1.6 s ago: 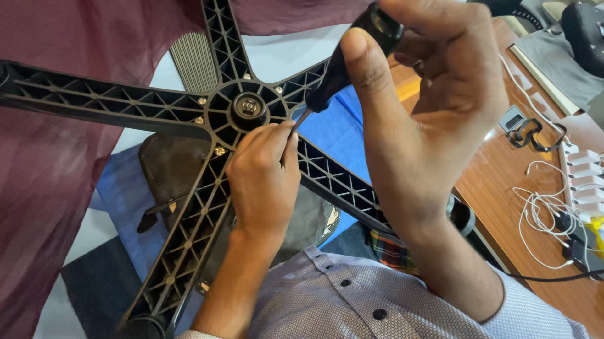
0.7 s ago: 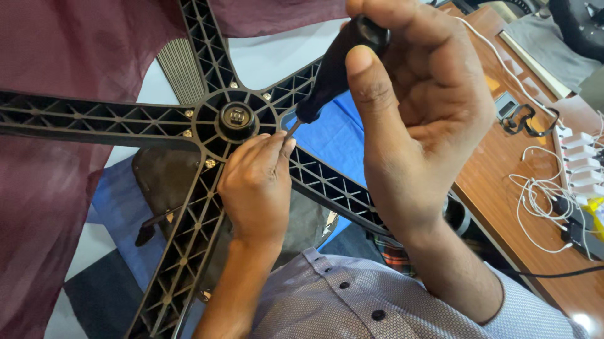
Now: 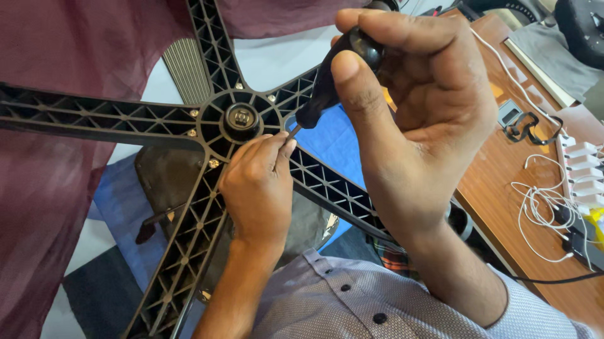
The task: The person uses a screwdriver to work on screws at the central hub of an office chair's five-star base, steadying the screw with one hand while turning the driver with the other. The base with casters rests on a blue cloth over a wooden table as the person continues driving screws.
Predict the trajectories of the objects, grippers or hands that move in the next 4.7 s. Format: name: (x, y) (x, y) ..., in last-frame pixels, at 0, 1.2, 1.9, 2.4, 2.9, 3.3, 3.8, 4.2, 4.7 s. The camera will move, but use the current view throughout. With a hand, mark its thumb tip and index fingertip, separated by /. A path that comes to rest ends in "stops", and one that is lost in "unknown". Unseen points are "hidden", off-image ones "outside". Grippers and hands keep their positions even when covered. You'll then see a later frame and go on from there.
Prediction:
black-handled screwdriver: (327, 87) (323, 79) (332, 89) (337, 79) (328, 91) (331, 80) (318, 81) (309, 88) (325, 81)
right hand: (345, 62)/(380, 35) (341, 58)/(379, 28) (370, 51)/(417, 18) (354, 59)/(386, 44) (363, 60)/(393, 39) (352, 52)/(386, 23) (337, 60)/(368, 25) (324, 53)/(365, 32) (344, 66)/(383, 22)

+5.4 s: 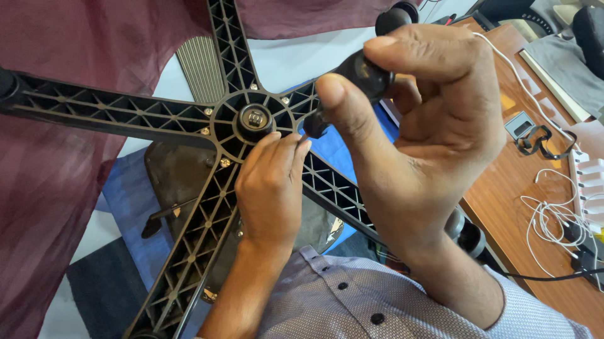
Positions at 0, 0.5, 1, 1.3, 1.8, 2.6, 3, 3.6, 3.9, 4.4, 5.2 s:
black-handled screwdriver: (347, 80) (339, 91) (351, 111) (352, 109) (350, 107) (353, 107) (362, 108) (347, 121) (353, 126) (334, 129) (332, 117)
black five-star chair base with casters: (253, 121) (253, 121) (253, 121) (253, 121) (253, 121) (248, 106) (256, 109) stops
left hand: (306, 143)/(297, 137) (304, 146)/(298, 137) (303, 147)/(301, 136) (297, 143)/(303, 132) (308, 147)/(303, 139) (303, 131)/(297, 131) (293, 140)/(272, 114) (292, 134)/(292, 127) (283, 128)/(286, 126) (286, 147)/(295, 139) (291, 146)/(296, 136)
right hand: (337, 86)/(390, 47) (346, 66)/(392, 34) (364, 65)/(408, 54) (378, 78)/(404, 53) (368, 72)/(402, 39) (381, 86)/(425, 42) (403, 87)/(445, 52) (377, 91)/(423, 75) (373, 80)/(431, 90) (337, 95)/(391, 60) (349, 87)/(403, 63)

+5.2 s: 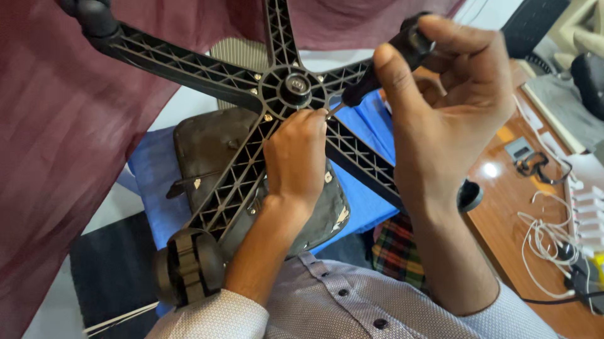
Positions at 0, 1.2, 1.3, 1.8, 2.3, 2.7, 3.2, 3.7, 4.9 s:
black-handled screwdriver: (370, 79) (376, 75) (376, 73) (365, 53) (370, 42) (374, 50) (355, 31) (357, 45) (360, 61)
black five-star chair base with casters: (294, 89) (280, 97) (283, 93) (283, 93) (286, 90) (281, 88) (279, 91) stops
left hand: (320, 121)/(325, 114) (307, 142)/(315, 130) (306, 139)/(317, 125) (313, 134)/(320, 121) (322, 129)/(320, 119) (319, 125)/(322, 113) (317, 132)/(317, 122) (317, 136)/(319, 123) (315, 141)/(322, 123)
right hand: (387, 55)/(429, 38) (362, 86)/(406, 72) (364, 84)/(409, 70) (375, 52)/(409, 29) (359, 47)/(402, 22) (385, 47)/(421, 34) (379, 16)/(392, 5) (377, 28)/(401, 12) (391, 31)/(417, 21)

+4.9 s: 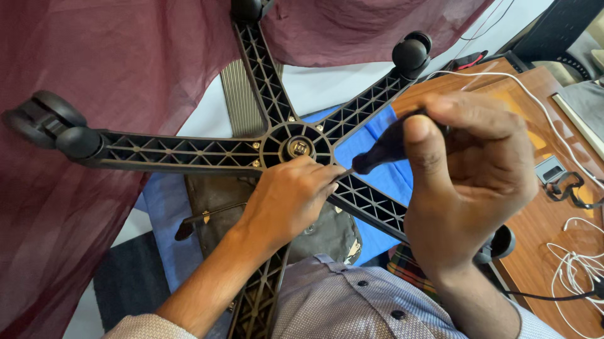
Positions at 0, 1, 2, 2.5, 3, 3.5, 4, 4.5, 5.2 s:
black-handled screwdriver: (387, 147) (384, 152) (374, 141) (383, 140) (382, 134) (386, 134) (382, 136) (385, 140) (381, 141)
right hand: (420, 123)/(447, 114) (437, 127)/(449, 123) (402, 124)/(425, 119) (415, 126)/(432, 121) (417, 120)/(436, 111) (424, 120)/(431, 115) (411, 125)/(430, 116) (423, 128)/(436, 124) (426, 127)/(440, 113)

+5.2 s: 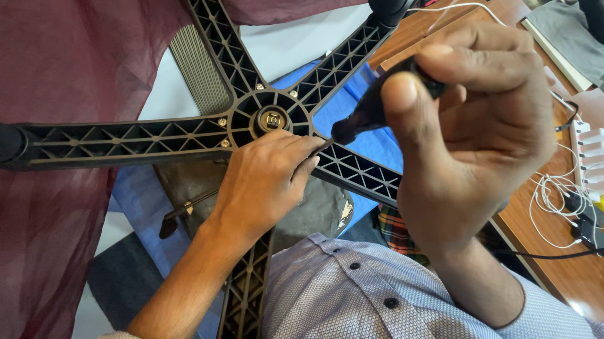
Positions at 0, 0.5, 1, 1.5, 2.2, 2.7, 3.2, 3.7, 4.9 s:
black-handled screwdriver: (370, 111) (370, 113) (372, 110) (365, 117) (382, 102) (366, 99) (383, 100) (377, 110) (380, 102)
right hand: (428, 84)/(444, 63) (402, 93)/(446, 77) (426, 74)/(462, 54) (430, 89)/(456, 67) (434, 75)/(459, 59) (402, 83)/(436, 61) (441, 72)/(463, 58) (411, 86)/(455, 73) (422, 78)/(452, 53)

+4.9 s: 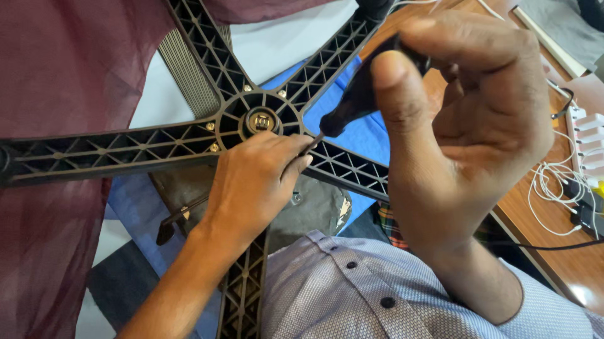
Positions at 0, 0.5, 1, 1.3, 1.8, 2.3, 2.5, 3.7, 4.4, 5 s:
black-handled screwdriver: (357, 100) (355, 103) (353, 102) (352, 107) (351, 102) (367, 98) (356, 108) (370, 118) (360, 128) (366, 147)
left hand: (309, 159)/(308, 143) (307, 161)/(311, 141) (305, 160)/(308, 132) (309, 158)/(312, 131) (308, 159)/(313, 137) (312, 159)/(312, 142) (308, 157)/(306, 144) (310, 162)/(306, 148) stops
right hand: (396, 73)/(426, 47) (385, 85)/(412, 64) (388, 82)/(409, 58) (388, 89)/(415, 65) (379, 80)/(416, 60) (405, 77)/(433, 45) (413, 82)/(438, 54) (408, 117)/(443, 95) (404, 147)/(430, 115) (406, 170)/(449, 135)

